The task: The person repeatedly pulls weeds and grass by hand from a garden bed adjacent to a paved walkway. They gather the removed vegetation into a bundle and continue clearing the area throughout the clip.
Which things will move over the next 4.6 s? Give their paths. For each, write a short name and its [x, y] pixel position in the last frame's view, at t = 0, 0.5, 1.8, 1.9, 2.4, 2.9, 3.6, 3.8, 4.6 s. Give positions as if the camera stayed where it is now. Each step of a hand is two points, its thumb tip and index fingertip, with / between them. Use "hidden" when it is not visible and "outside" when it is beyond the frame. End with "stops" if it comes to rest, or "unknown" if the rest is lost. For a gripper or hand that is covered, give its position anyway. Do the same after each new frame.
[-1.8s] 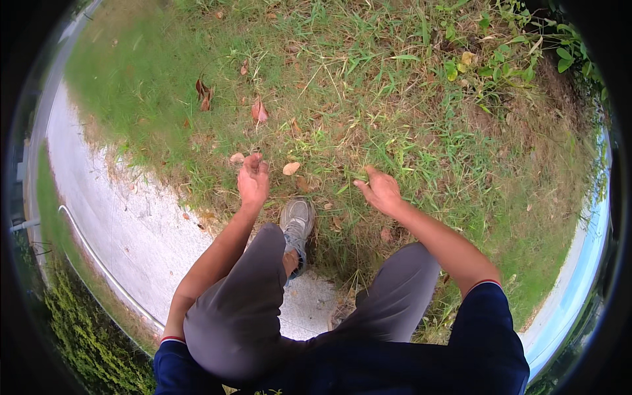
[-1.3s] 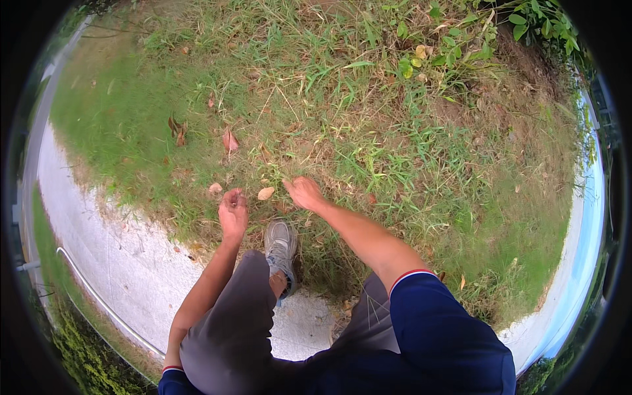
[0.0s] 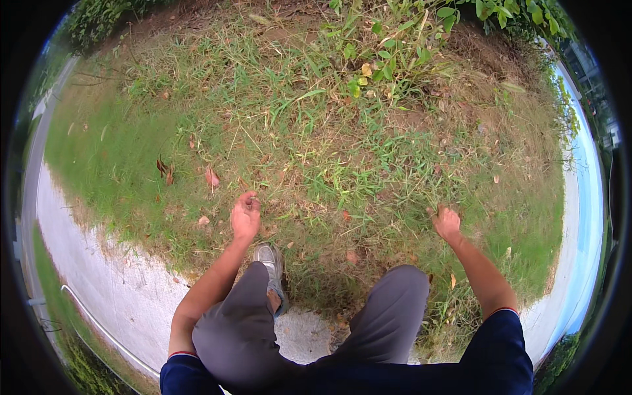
bundle of long grass weeds with seed heads: hidden hidden [359, 94] [357, 103] [219, 164] [187, 103] [273, 71] [261, 75] [175, 174]
left hand: [256, 200]/[254, 195] [342, 116]/[321, 99] [365, 105]/[366, 121] [352, 111]/[357, 127] [241, 171]/[246, 182] [219, 117]/[209, 118] [285, 78]/[282, 76] [274, 73]/[275, 81] [185, 178]/[194, 186]
right hand: [425, 217]/[437, 211] [408, 226]/[415, 219] [407, 226]/[416, 219] [406, 225]/[415, 218] [406, 224]/[416, 216] [409, 226]/[419, 217] [415, 233]/[422, 224] [413, 232]/[421, 223] [411, 227]/[418, 219]

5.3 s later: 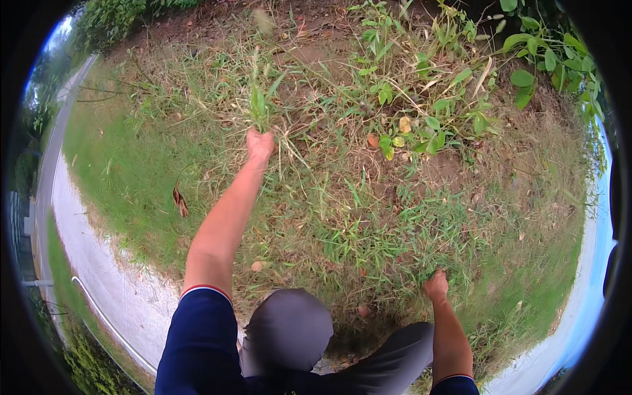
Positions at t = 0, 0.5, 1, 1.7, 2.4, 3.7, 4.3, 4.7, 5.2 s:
bundle of long grass weeds with seed heads: [259, 108] [332, 108] [343, 97] [188, 185] [293, 81] [250, 184] [399, 281] [476, 318] [540, 370]
left hand: [263, 128]/[253, 126] [342, 111]/[330, 87] [342, 101]/[338, 98] [195, 198]/[196, 199] [313, 90]/[299, 93] [268, 201]/[265, 206] [381, 271]/[374, 277] [448, 304]/[442, 292] [457, 290]/[456, 271]
right hand: [423, 278]/[434, 268] [427, 283]/[437, 271] [428, 283]/[438, 271] [428, 282]/[436, 271] [426, 283]/[437, 270] [423, 274]/[434, 268] [374, 317]/[393, 275] [422, 308]/[431, 281] [521, 349]/[528, 341]

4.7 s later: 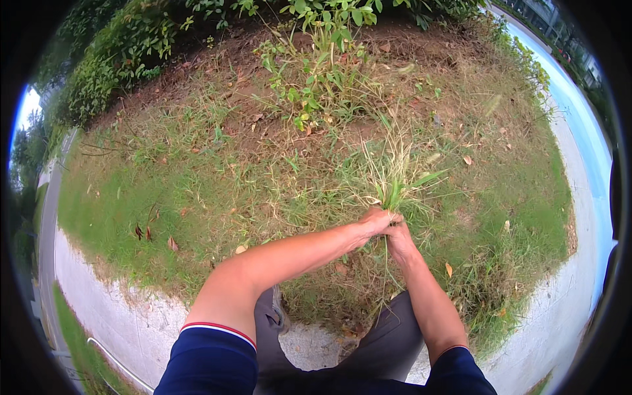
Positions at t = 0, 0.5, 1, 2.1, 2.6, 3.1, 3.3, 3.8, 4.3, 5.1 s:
bundle of long grass weeds with seed heads: [393, 190] [536, 228] [498, 293] [473, 246] stops
small handful of short grass: hidden hidden hidden [353, 167] [358, 216] [358, 173] [361, 182] [363, 197] [373, 190] [377, 191]
left hand: [398, 219]/[394, 217] [395, 201]/[393, 192] [329, 209]/[325, 195] [269, 239]/[270, 237] [254, 235]/[256, 234] [256, 227]/[259, 227] [253, 229]/[256, 229] [248, 230]/[251, 231] stops
right hand: [375, 230]/[377, 210] [520, 244]/[524, 235] [481, 330]/[484, 330] [352, 172]/[352, 159] [365, 223]/[364, 221] [354, 175]/[364, 165] [361, 183]/[364, 179] [363, 197]/[367, 193] [369, 186]/[373, 187] [371, 183]/[376, 196]

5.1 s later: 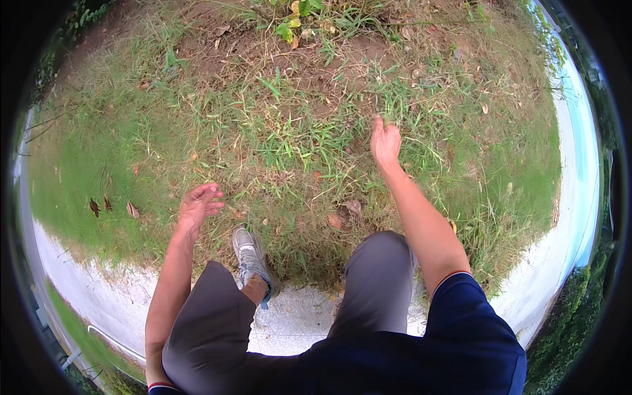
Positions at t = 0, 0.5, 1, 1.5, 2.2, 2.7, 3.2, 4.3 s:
small handful of short grass: [382, 125] [353, 130] [399, 118] [395, 150] [363, 123] [353, 187] [391, 139] [384, 177]
left hand: [215, 186]/[218, 184] [229, 184]/[233, 181] [229, 185]/[231, 183] [228, 191]/[231, 189] [233, 185]/[235, 183] [226, 187]/[229, 185] [230, 186]/[233, 184] [222, 190]/[225, 189]
right hand: [377, 115]/[380, 130] [341, 130]/[351, 134] [395, 126]/[394, 121] [394, 154]/[397, 149] [363, 119]/[368, 114] [359, 190]/[361, 182] [392, 145]/[396, 140] [395, 177]/[395, 168]

